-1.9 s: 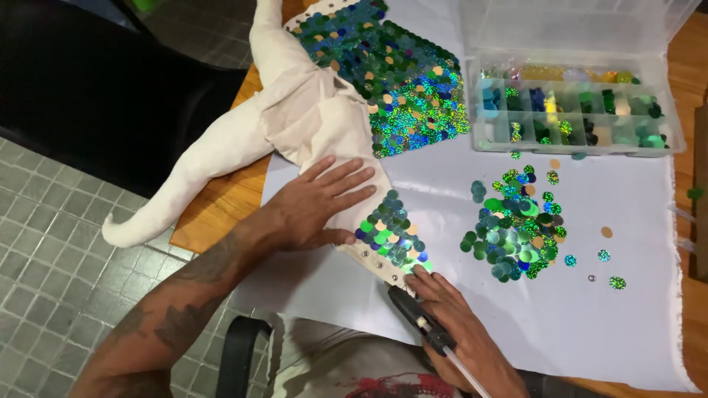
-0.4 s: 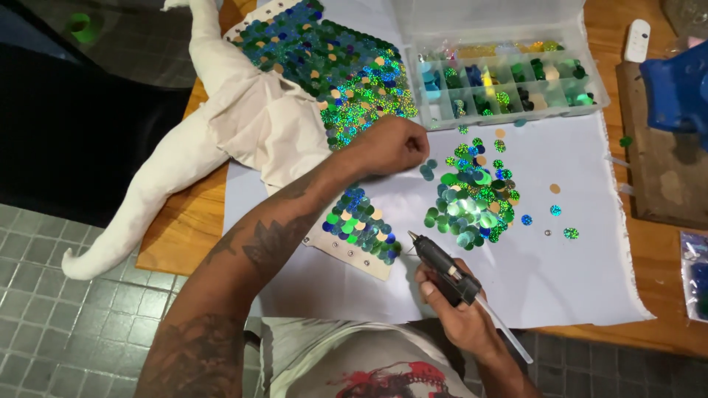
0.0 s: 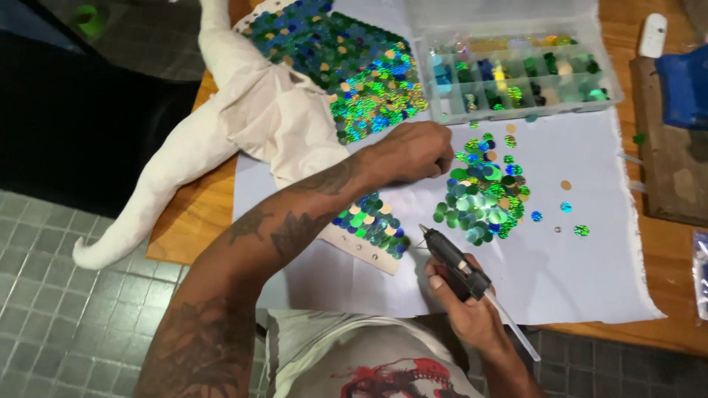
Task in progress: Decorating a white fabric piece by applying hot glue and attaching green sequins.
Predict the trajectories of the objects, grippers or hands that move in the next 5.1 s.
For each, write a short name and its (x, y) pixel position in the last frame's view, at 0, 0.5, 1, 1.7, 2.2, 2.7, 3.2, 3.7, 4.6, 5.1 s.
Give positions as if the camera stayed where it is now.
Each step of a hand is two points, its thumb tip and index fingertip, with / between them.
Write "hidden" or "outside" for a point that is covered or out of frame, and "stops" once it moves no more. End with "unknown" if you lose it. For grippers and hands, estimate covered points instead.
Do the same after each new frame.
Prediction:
black hot glue gun: (455, 263) (456, 263) (454, 265) (446, 262) (370, 222) (359, 212) (354, 214) (366, 213) (411, 238) (413, 238)
blue-green round sequin: hidden hidden (427, 177) hidden hidden (323, 217) (326, 218) (326, 220) (328, 228) hidden
left hand: (428, 168)/(438, 172) (435, 163)/(444, 162) (435, 171)/(442, 163) (378, 169)/(393, 174) (321, 214)/(326, 209) (319, 217)/(323, 210) (319, 217)/(323, 213) stops
right hand: (438, 279)/(434, 262) (436, 279)/(435, 262) (437, 280)/(433, 264) (433, 278)/(426, 270) (366, 224)/(384, 262) (354, 214)/(373, 250) (349, 218)/(369, 254) (367, 217)/(377, 249) (418, 238)/(408, 264) (419, 241)/(407, 264)

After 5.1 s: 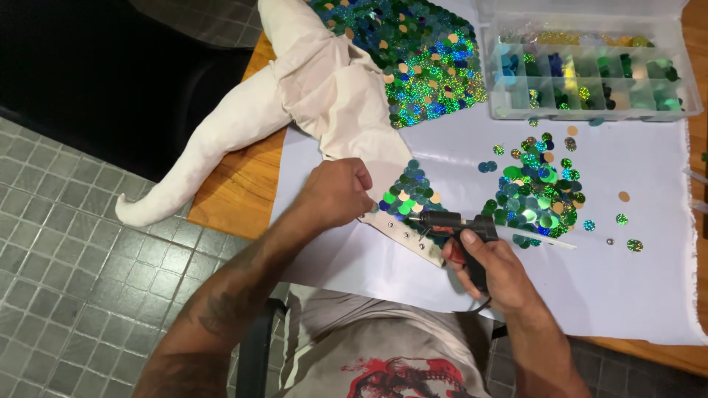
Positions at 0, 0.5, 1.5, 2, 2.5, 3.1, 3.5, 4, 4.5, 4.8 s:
black hot glue gun: (459, 229) (461, 230) (537, 241) (507, 238) (425, 199) (414, 190) (410, 194) (458, 204) (481, 218) (505, 228)
teal round sequin: hidden hidden (490, 165) (438, 177) (380, 189) (377, 193) (376, 192) (378, 197) hidden hidden
left hand: (366, 202)/(368, 191) (370, 204)/(367, 185) (482, 176)/(492, 156) (451, 149)/(456, 151) (375, 193)/(374, 186) (369, 192)/(371, 190) (368, 192)/(371, 191) (371, 193)/(374, 195) (373, 193)/(373, 196) (374, 196)/(369, 185)
right hand: (467, 233)/(449, 255) (468, 234)/(452, 259) (549, 254)/(509, 240) (510, 247)/(483, 230) (416, 203)/(434, 244) (413, 193)/(419, 227) (410, 199)/(424, 236) (462, 202)/(451, 233) (486, 218)/(461, 223) (515, 241)/(479, 243)

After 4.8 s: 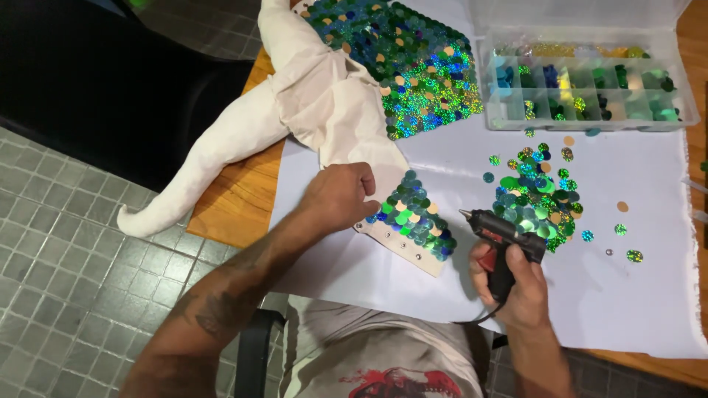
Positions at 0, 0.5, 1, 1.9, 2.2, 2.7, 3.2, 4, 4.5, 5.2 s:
black hot glue gun: (503, 238) (552, 245) (528, 246) (425, 189) (427, 195) (422, 194) (416, 188) (458, 198) (490, 225) (483, 232)
teal round sequin: (488, 177) (488, 172) (449, 180) (373, 196) (375, 209) (376, 208) (376, 199) (383, 198) stops
left hand: (373, 205)/(368, 194) (480, 181)/(494, 168) (473, 165)/(481, 171) (369, 196)/(374, 193) (369, 207)/(374, 204) (367, 212)/(368, 209) (373, 198)/(373, 194) (382, 194)/(380, 196) (378, 199)/(380, 200) (378, 201)/(379, 205)
right hand: (514, 250)/(478, 253) (566, 262)/(516, 251) (531, 259)/(503, 235) (425, 194)/(428, 225) (428, 200)/(432, 230) (421, 198)/(426, 229) (410, 192)/(424, 230) (457, 200)/(449, 228) (496, 229)/(468, 244) (487, 235)/(460, 246)

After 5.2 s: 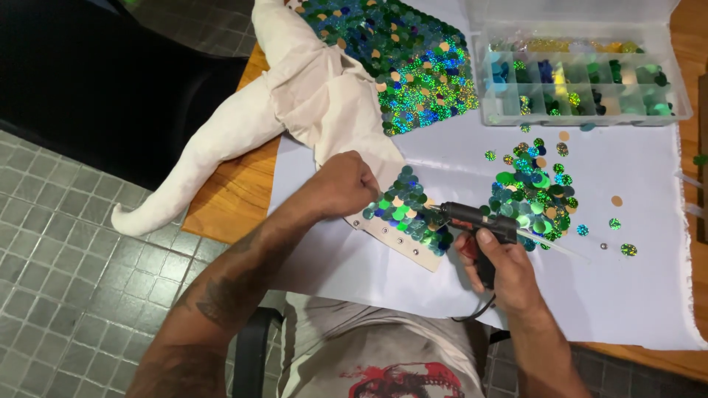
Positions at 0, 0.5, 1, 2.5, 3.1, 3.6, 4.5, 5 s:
black hot glue gun: (478, 224) (482, 226) (491, 231) (443, 197) (418, 180) (412, 184) (491, 220) (545, 248)
left hand: (373, 195)/(374, 199) (372, 190)/(371, 193) (376, 192)/(370, 186) (379, 180)/(380, 176) (370, 180)/(372, 178) (373, 182)/(373, 183) (382, 187)/(377, 185) (424, 160)/(422, 165)
right hand: (482, 228)/(455, 239) (486, 228)/(458, 237) (498, 245)/(474, 235) (438, 194)/(441, 230) (417, 187)/(423, 219) (404, 192)/(420, 223) (495, 223)/(471, 244) (556, 261)/(526, 236)

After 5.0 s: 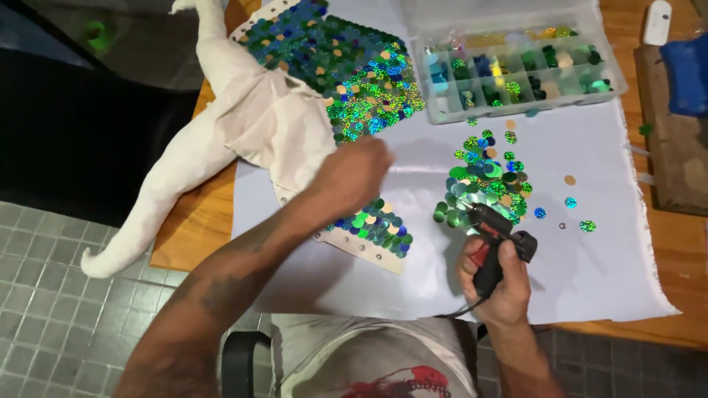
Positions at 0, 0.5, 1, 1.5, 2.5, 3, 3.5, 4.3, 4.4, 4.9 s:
black hot glue gun: (498, 234) (515, 238) (499, 234) (393, 182) (373, 182) (433, 190) (465, 215) (529, 240) stops
green round sequin: hidden (461, 173) (440, 169) (344, 179) (343, 187) (349, 190) (353, 193) hidden hidden hidden
left hand: (375, 164)/(375, 170) (453, 181)/(462, 166) (426, 164)/(439, 166) (337, 181)/(342, 175) (338, 185)/(340, 182) (343, 187)/(344, 186) (344, 190)/(339, 178) (456, 168)/(462, 167) (461, 165)/(467, 157) (475, 169)/(480, 168)
right hand: (508, 246)/(480, 225) (526, 251)/(483, 255) (506, 242)/(476, 238) (384, 182)/(394, 216) (366, 191)/(385, 217) (435, 197)/(423, 219) (473, 218)/(445, 232) (546, 250)/(499, 248) stops

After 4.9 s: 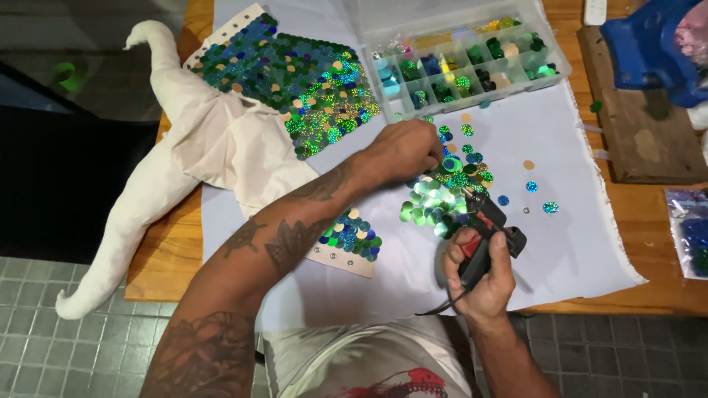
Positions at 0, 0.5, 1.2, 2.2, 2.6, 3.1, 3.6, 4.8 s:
black hot glue gun: (488, 229) (436, 200) (335, 184) (393, 184) (455, 213) (497, 235) (498, 234) (340, 176)
dark green round sequin: (441, 158) (354, 161) (310, 185) (320, 191) (320, 194) hidden hidden hidden
light green round sequin: hidden hidden hidden hidden hidden (455, 164) (463, 161) (311, 180)
left hand: (436, 164)/(441, 162) (350, 164)/(355, 156) (307, 186)/(308, 181) (316, 190)/(315, 187) (316, 189)/(308, 184) (448, 161)/(453, 156) (454, 158)/(458, 157) (308, 182)/(312, 178)
right hand: (506, 235)/(460, 238) (435, 204)/(427, 230) (329, 188)/(347, 217) (389, 190)/(388, 220) (462, 214)/(434, 230) (521, 241)/(471, 246) (515, 244)/(468, 248) (336, 182)/(354, 210)

